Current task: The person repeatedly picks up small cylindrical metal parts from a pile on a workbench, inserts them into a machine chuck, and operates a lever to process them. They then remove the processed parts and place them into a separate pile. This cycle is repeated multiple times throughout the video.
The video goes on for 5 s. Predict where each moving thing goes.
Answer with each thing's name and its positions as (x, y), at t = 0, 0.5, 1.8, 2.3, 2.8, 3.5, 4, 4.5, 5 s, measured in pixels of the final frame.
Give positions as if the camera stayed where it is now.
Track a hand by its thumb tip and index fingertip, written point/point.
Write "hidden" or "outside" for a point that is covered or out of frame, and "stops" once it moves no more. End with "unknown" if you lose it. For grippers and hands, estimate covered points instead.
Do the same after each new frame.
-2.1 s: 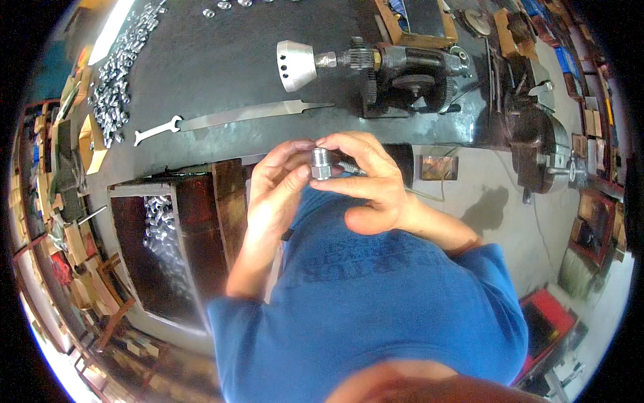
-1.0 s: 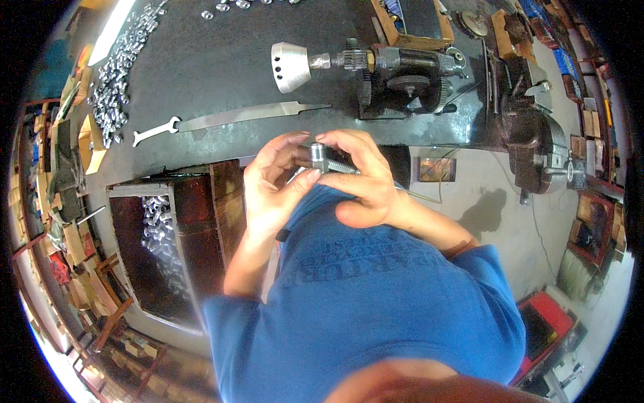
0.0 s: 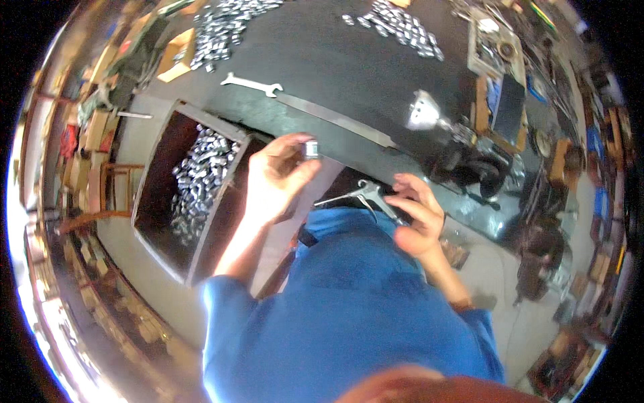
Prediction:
threaded steel hex fitting: hidden hidden (384, 181) (398, 194) (399, 194) (403, 195) (402, 195) (396, 184) (375, 131)
left hand: (320, 165)/(312, 140) (186, 156)/(169, 139) (367, 180)/(382, 174) (382, 189)/(402, 187) (389, 193)/(407, 193) (395, 198)/(407, 186) (391, 191)/(407, 185) (385, 182)/(401, 177) (368, 129)/(368, 119)
right hand: (400, 235)/(391, 198) (383, 230)/(375, 197) (395, 235)/(393, 201) (394, 238)/(395, 206) (400, 235)/(398, 208) (399, 233)/(403, 209) (400, 229)/(402, 206) (401, 235)/(403, 210) (422, 239)/(423, 214)

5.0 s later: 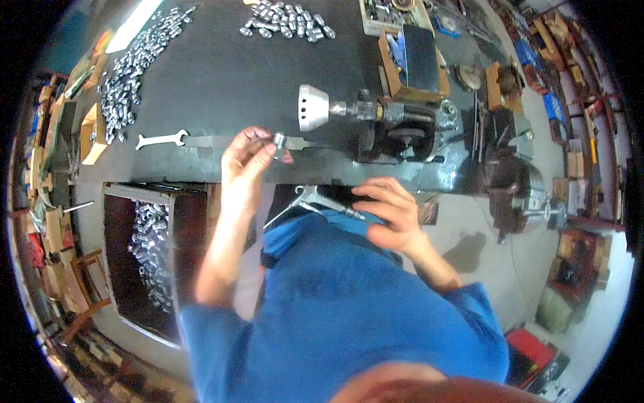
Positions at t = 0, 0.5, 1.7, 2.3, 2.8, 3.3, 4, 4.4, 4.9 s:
threaded steel hex fitting: (280, 145) (300, 110) (316, 181) (327, 183) (330, 184) (335, 179) (346, 180) (355, 186) (356, 186)
left hand: (271, 146)/(269, 135) (294, 102)/(301, 101) (300, 175)/(317, 164) (318, 197)/(312, 177) (326, 198)/(325, 176) (328, 190)/(324, 177) (317, 188)/(315, 180) (332, 195)/(335, 188) (336, 197)/(339, 191)
right hand: (371, 229)/(362, 205) (454, 191)/(446, 174) (334, 222)/(320, 197) (342, 222)/(332, 197) (346, 219)/(336, 198) (347, 211)/(340, 191) (355, 223)/(340, 195) (379, 240)/(346, 206) (407, 233)/(356, 211)

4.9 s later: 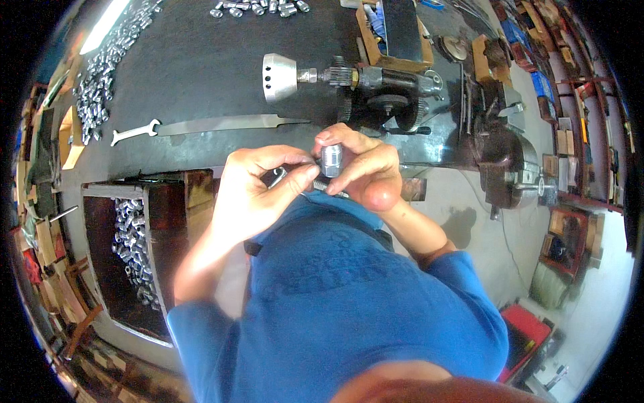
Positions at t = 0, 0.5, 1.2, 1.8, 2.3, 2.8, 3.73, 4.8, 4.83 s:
threaded steel hex fitting: (331, 160) (334, 159) (327, 161) (323, 176) (340, 177) (343, 178) (342, 177) (347, 160) (349, 159)
left hand: (311, 173)/(313, 167) (312, 173)/(313, 167) (316, 170)/(311, 160) (321, 185)/(310, 172) (326, 190)/(317, 177) (329, 190)/(321, 188) (328, 187)/(323, 182) (319, 171)/(317, 163) (318, 171)/(316, 163)
right hand: (391, 210)/(333, 188) (393, 208)/(335, 184) (361, 220)/(327, 185) (352, 238)/(325, 194) (411, 212)/(353, 206) (411, 208)/(357, 205) (391, 233)/(345, 203) (417, 196)/(358, 190) (418, 196)/(358, 189)

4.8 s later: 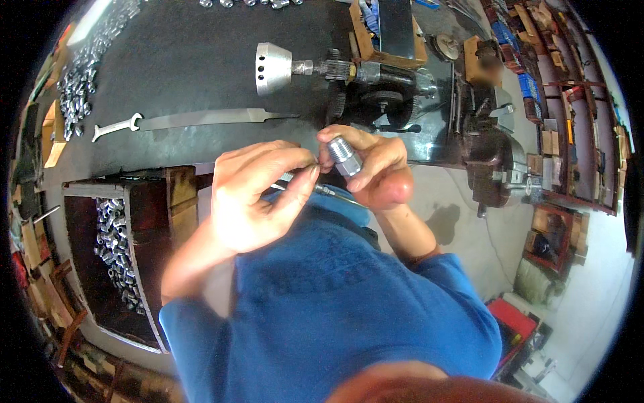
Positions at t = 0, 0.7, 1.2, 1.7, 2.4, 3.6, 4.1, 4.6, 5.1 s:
threaded steel hex fitting: (344, 157) (333, 160) (346, 157) (339, 154) (256, 184) (228, 180) (218, 184) (238, 182) (229, 183)
metal air blow gun: (286, 180) (286, 180) (286, 180) (286, 180) (296, 183) (368, 200) (366, 192) (350, 191) (327, 184)
left hand: (311, 169)/(310, 161) (320, 168)/(311, 156) (312, 168)/(305, 158) (317, 178)/(325, 154) (243, 200)/(248, 152) (236, 195)/(221, 164) (226, 195)/(218, 168) (242, 189)/(239, 172) (234, 190)/(232, 168)
right hand: (416, 196)/(353, 189) (392, 210)/(336, 188) (415, 194)/(356, 191) (412, 195)/(347, 188) (318, 201)/(305, 177) (370, 220)/(365, 214) (379, 210)/(375, 208) (366, 209)/(368, 204) (343, 201)/(346, 199)

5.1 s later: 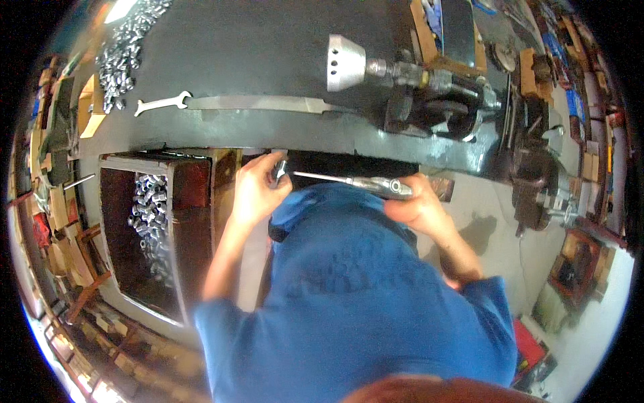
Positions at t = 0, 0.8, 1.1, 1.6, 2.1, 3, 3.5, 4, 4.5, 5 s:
threaded steel hex fitting: (279, 171) (317, 64) (327, 63) (321, 64) (324, 63) (328, 64) (326, 66) (317, 64) (271, 69) (210, 111)
metal air blow gun: (382, 186) (319, 166) stops
black crank handle: (472, 146) (472, 146) (471, 149) (511, 159) (497, 90) (488, 119) (489, 120) (543, 144) (491, 128) (487, 133)
left hand: (283, 178)/(283, 156) (306, 68)/(314, 55) (316, 64)/(326, 58) (311, 74)/(316, 54) (319, 62)/(324, 54) (322, 48)/(321, 52) (324, 48)/(324, 52) (314, 42)/(320, 55) (247, 61)/(264, 61) (205, 129)/(193, 77)
right hand: (393, 204)/(396, 202) (411, 195)/(395, 167) (492, 151)/(479, 143) (518, 145)/(514, 148) (498, 77)/(495, 77) (481, 92)/(476, 91) (480, 93)/(472, 85) (536, 118)/(533, 113) (485, 111)/(480, 107) (484, 114)/(479, 109)

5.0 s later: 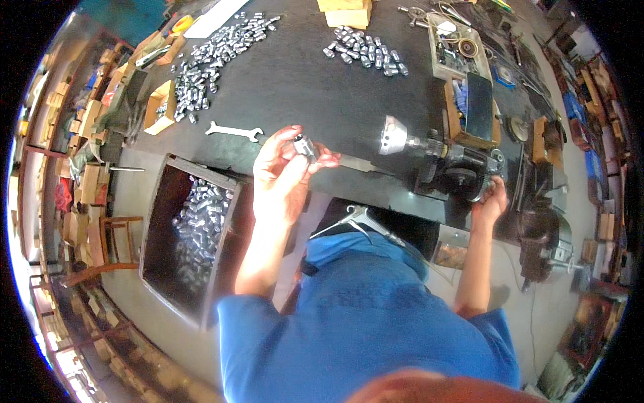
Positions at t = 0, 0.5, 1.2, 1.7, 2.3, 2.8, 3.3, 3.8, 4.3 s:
threaded steel hex fitting: (305, 148) (219, 187) hidden hidden hidden hidden hidden hidden hidden
black crank handle: (492, 193) (489, 192) (485, 195) (483, 205) stops
handful of steel fittings: hidden hidden (359, 45) (351, 47) (348, 58) (365, 100) (361, 120) stops
handful of steel fittings: hidden hidden (386, 61) (386, 61) (386, 61) (386, 61) (376, 67) (377, 96) (379, 114)
left hand: (299, 159)/(296, 121) (213, 191)/(208, 176) (280, 105)/(270, 91) (360, 39)/(347, 26) (354, 50)/(345, 45) (368, 94)/(362, 89) (391, 45)/(380, 37) (385, 84)/(381, 78) (410, 78)/(401, 67)
right hand: (498, 181)/(494, 177) (498, 181)/(492, 178) (498, 184)/(492, 181) (496, 190)/(489, 188) (491, 193)/(488, 188) (494, 191)/(488, 186) (495, 192)/(488, 188) stops

